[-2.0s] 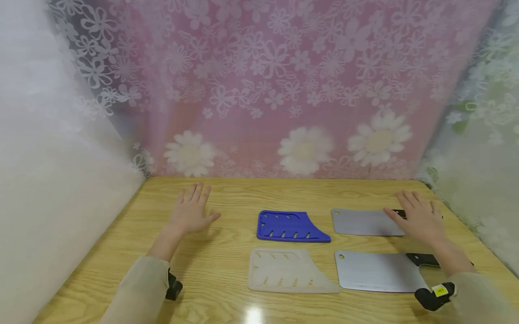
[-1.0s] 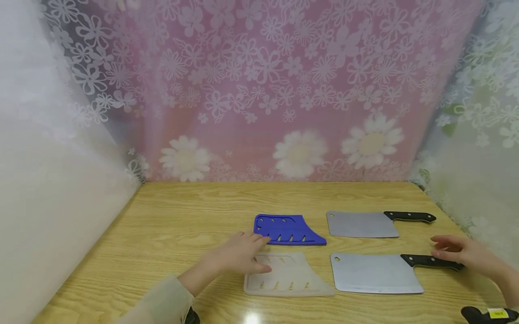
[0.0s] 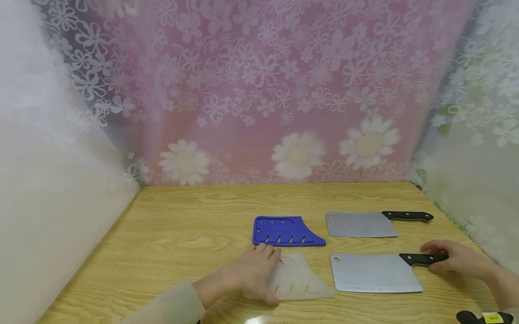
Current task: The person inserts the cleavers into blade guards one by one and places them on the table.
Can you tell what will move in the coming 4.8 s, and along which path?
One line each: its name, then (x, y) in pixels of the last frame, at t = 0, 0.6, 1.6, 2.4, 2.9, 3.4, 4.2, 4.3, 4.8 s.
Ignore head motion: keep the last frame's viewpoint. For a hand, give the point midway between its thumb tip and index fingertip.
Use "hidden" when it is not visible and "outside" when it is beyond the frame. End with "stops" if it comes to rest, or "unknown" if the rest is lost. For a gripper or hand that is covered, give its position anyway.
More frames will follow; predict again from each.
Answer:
translucent white blade guard: (282, 276) (271, 265) (259, 253) (261, 254) (260, 253) (260, 253) (252, 255) (251, 255) (248, 260)
steel cleaver with black handle: (392, 270) (391, 270) (361, 244) (343, 233) (341, 233) (337, 232) (334, 248) (333, 249) (332, 256)
left hand: (285, 273) (270, 263) (255, 251) (258, 252) unknown
right hand: (428, 256) (419, 260) (386, 238) (368, 229) (366, 228) (364, 228) (357, 242) (355, 243) (352, 247)

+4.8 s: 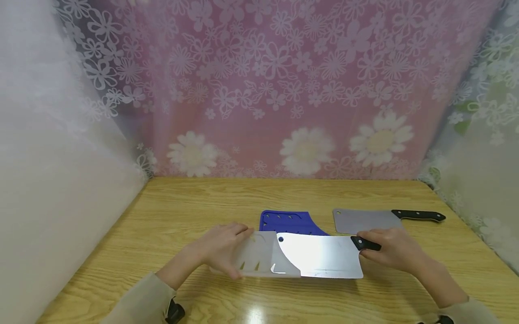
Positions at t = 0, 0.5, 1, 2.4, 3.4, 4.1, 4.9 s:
translucent white blade guard: (255, 254) (256, 262) (256, 258) (264, 259) (269, 261) (272, 260) (298, 261)
steel cleaver with black handle: (339, 254) (334, 260) (329, 261) (299, 262) (293, 261) (288, 260) (319, 261)
left hand: (254, 251) (253, 257) (260, 255) (266, 257) (271, 257) (274, 257) (287, 257)
right hand: (361, 245) (356, 246) (352, 250) (328, 256) (323, 255) (315, 256) (346, 253)

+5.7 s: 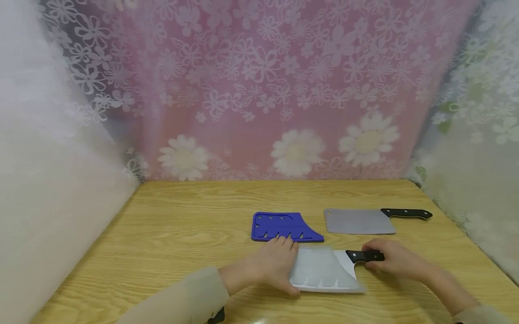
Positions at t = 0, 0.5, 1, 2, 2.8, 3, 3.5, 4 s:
blue blade guard: (282, 227) (282, 227) (282, 227) (284, 227) (260, 224) (249, 221) (229, 225) (236, 233)
left hand: (303, 266) (299, 268) (294, 249) (287, 227) (262, 222) (250, 221) (229, 225) (236, 233)
right hand: (366, 259) (362, 259) (379, 232) (405, 215) (394, 219) stops

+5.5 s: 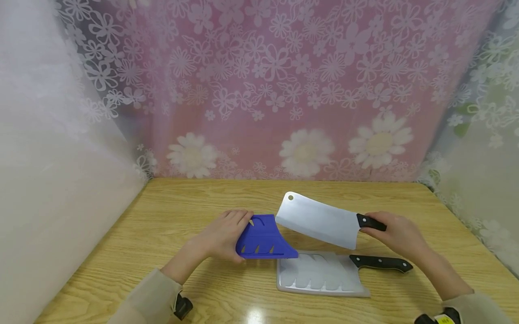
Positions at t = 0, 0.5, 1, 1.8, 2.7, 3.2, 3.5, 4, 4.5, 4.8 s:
blue blade guard: (256, 238) (258, 237) (256, 242) (254, 251) (241, 259) (244, 265) (244, 262) (244, 257) (268, 256) (267, 255)
steel cleaver with black handle: (337, 224) (338, 226) (338, 243) (336, 253) (323, 271) (319, 277) (317, 276) (307, 270) (289, 260) (287, 259)
left hand: (255, 236) (257, 237) (254, 239) (254, 246) (248, 257) (250, 264) (251, 262) (250, 256) (271, 254) (271, 253)
right hand: (367, 225) (370, 224) (368, 235) (363, 242) (353, 263) (348, 271) (346, 270) (335, 264) (320, 257) (317, 254)

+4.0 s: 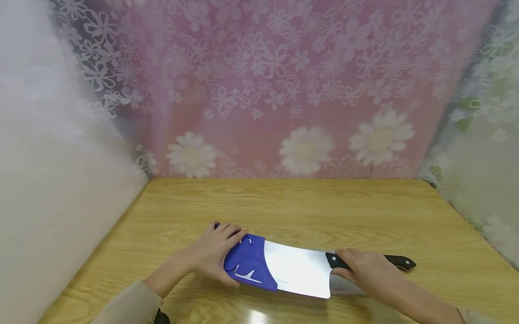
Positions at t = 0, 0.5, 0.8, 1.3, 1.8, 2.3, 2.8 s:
blue blade guard: (245, 257) (269, 256) (268, 255) (272, 251) (279, 248) (294, 246) (309, 221)
steel cleaver with black handle: (309, 269) (290, 259) (288, 258) (288, 254) (296, 250) (317, 247) (331, 220)
left hand: (251, 256) (272, 254) (272, 253) (276, 250) (276, 246) (277, 241) (295, 217)
right hand: (337, 263) (321, 257) (318, 254) (318, 252) (325, 249) (345, 242) (381, 216)

